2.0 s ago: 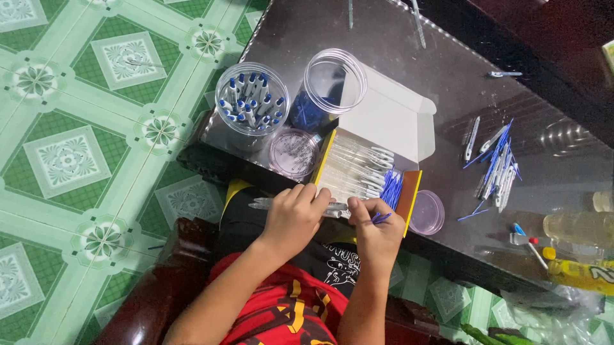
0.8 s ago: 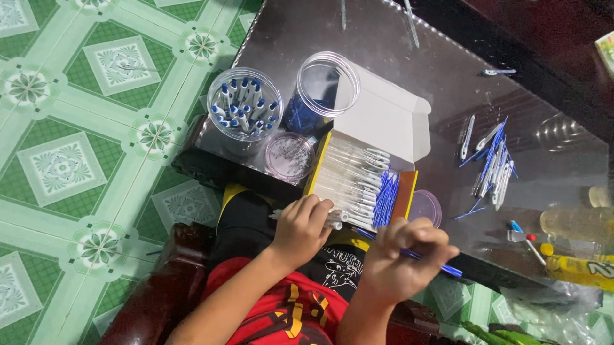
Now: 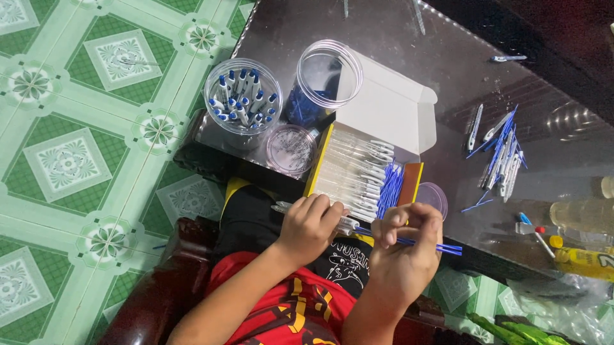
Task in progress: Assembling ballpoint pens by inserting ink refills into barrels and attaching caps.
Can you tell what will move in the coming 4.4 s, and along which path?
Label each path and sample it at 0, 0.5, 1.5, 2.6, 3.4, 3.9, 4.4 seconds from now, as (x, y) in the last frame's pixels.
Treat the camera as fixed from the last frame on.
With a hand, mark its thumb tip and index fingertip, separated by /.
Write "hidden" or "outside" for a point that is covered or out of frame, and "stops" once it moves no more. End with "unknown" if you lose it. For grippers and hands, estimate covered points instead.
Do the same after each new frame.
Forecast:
pair of white and clear pen barrels: (317, 216) (321, 220) (311, 196) (308, 188) (319, 188) (341, 227) (343, 248)
thin blue ink refills: (411, 241) (398, 238) hidden hidden hidden hidden hidden
blue pen plunger: hidden hidden hidden hidden hidden (387, 230) (405, 261)
blue pen plunger: hidden hidden hidden hidden hidden (406, 204) (435, 243)
left hand: (347, 210)/(338, 208) (347, 214)/(346, 211) (322, 190)/(317, 192) (316, 188)/(313, 188) (327, 188)/(321, 184) (352, 228)/(349, 213) (358, 248)/(355, 232)
right hand: (432, 218)/(413, 212) (383, 212)/(397, 192) (317, 96)/(306, 84) (325, 79)/(334, 90) (330, 84)/(328, 76) (402, 233)/(394, 226) (422, 268)/(416, 260)

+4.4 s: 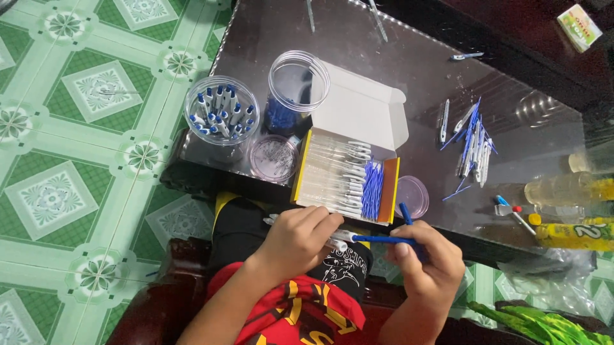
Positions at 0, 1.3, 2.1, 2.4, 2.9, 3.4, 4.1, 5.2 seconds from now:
pair of white and clear pen barrels: (328, 238) (336, 243) (337, 244) (341, 249) (343, 251) (342, 252) (346, 269) (349, 289)
blue pen plunger: (384, 240) (383, 248) (370, 228) (370, 235) hidden hidden (380, 252) hidden
blue pen plunger: (408, 218) (404, 226) (381, 187) (383, 207) (360, 213) (371, 214) (388, 216) (392, 252)
left hand: (341, 235)/(337, 221) (333, 242)/(343, 236) (347, 256)/(356, 234) (350, 262)/(357, 242) (350, 262)/(355, 239) (345, 267)/(354, 246) (349, 285)/(358, 262) (350, 310)/(364, 286)
right hand: (399, 243)/(394, 237) (395, 251)/(389, 246) (369, 222)/(381, 220) (374, 231)/(379, 235) (365, 227)/(383, 245) (369, 223)/(393, 236) (387, 252)/(388, 250) (399, 280)/(395, 282)

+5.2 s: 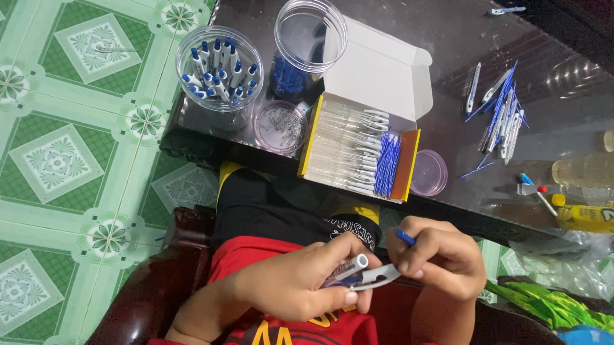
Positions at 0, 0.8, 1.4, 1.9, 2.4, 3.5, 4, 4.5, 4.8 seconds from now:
pair of white and clear pen barrels: (355, 275) (350, 291) (351, 270) (351, 249) (357, 247) (353, 245) (356, 252) (362, 263) (360, 265)
blue pen plunger: hidden hidden (400, 266) (399, 242) (402, 248) hidden (398, 257) (405, 270) (402, 276)
blue pen plunger: (407, 239) (405, 284) (470, 279) (416, 255) (467, 266) (401, 235) (404, 236) (398, 254) (386, 255)
left hand: (356, 298)/(372, 272) (344, 316)/(367, 294) (353, 287)/(370, 260) (349, 257)/(368, 239) (362, 256)/(372, 238) (362, 259)/(369, 237) (341, 261)/(354, 258) (351, 275)/(366, 267) (353, 279)/(348, 277)
right hand: (412, 271)/(407, 271) (429, 302)/(410, 310) (494, 307)/(477, 299) (422, 262)/(410, 248) (459, 283)/(482, 260) (398, 241)/(389, 224) (409, 238)/(409, 235) (414, 259)/(414, 251) (385, 265)/(383, 252)

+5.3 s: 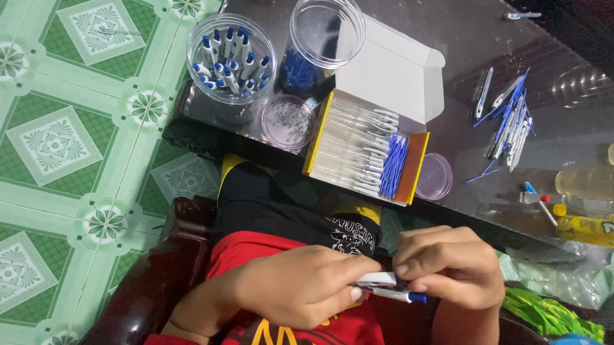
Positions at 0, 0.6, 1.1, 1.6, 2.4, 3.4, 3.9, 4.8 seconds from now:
pair of white and clear pen barrels: (371, 285) (369, 285) (374, 288) (379, 271) (348, 210) (398, 245) (397, 254) (294, 191)
blue pen plunger: (417, 298) (416, 296) hidden hidden (383, 201) (462, 243) (468, 242) hidden
blue pen plunger: (401, 281) (398, 279) hidden hidden (339, 167) (357, 192) (371, 211) hidden
left hand: (360, 295)/(376, 285) (357, 298)/(372, 288) (359, 302)/(364, 294) (362, 290)/(373, 275) (343, 184)/(336, 190) (377, 183)/(362, 189) (378, 201)/(366, 204) (300, 165)/(285, 149)
right hand: (413, 288)/(406, 280) (402, 283)/(411, 283) (402, 280)/(414, 283) (399, 252)/(424, 270) (336, 227)/(330, 213) (389, 263)/(375, 251) (388, 274)/(372, 262) (309, 219)/(305, 177)

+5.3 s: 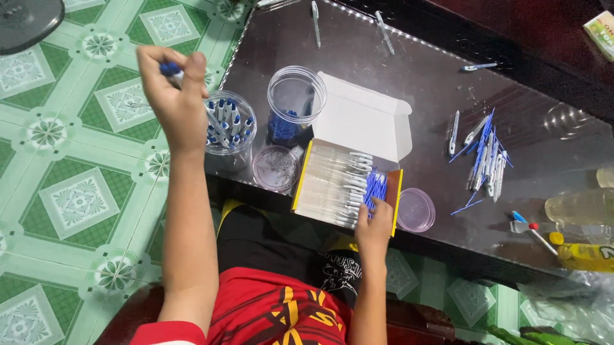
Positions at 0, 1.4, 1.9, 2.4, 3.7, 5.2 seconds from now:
second pair of white and clear pen barrels: hidden (343, 200) (362, 230) (388, 242) (328, 226) (318, 229)
left hand: (198, 51)/(182, 63) (339, 207)/(349, 182) (350, 219)/(354, 209) (278, 178)/(284, 169) (283, 175)/(286, 163) (310, 225)/(316, 226)
right hand: (365, 205)/(372, 198) (358, 200)/(364, 200) (339, 234)/(371, 209) (388, 229)/(379, 238) (333, 220)/(321, 217) (316, 235)/(310, 224)

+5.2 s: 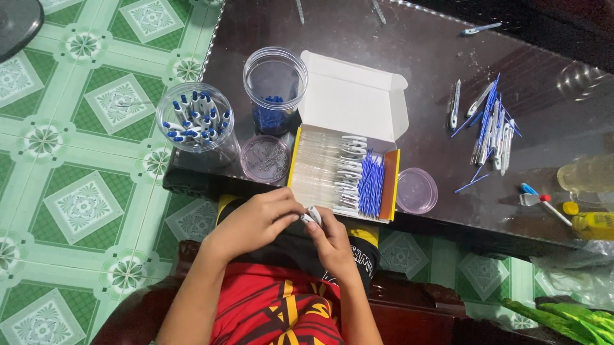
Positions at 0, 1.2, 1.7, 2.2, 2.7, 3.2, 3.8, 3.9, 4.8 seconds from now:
second pair of white and clear pen barrels: (312, 218) (321, 218) (320, 225) (334, 223) (334, 224) (329, 230) (336, 230) (335, 230) (332, 234)
left hand: (298, 215)/(306, 216) (315, 215)/(320, 209) (304, 207)/(312, 193) (322, 208)/(325, 199) (319, 202)/(317, 217) (317, 201)/(296, 229) (323, 215)/(319, 226) (321, 211)/(310, 231) (321, 223)/(317, 223)
right hand: (311, 223)/(304, 212) (318, 220)/(312, 209) (316, 224)/(315, 207) (325, 224)/(327, 209) (323, 225)/(324, 210) (317, 233)/(320, 221) (322, 233)/(327, 221) (321, 233)/(324, 221) (320, 233)/(321, 222)

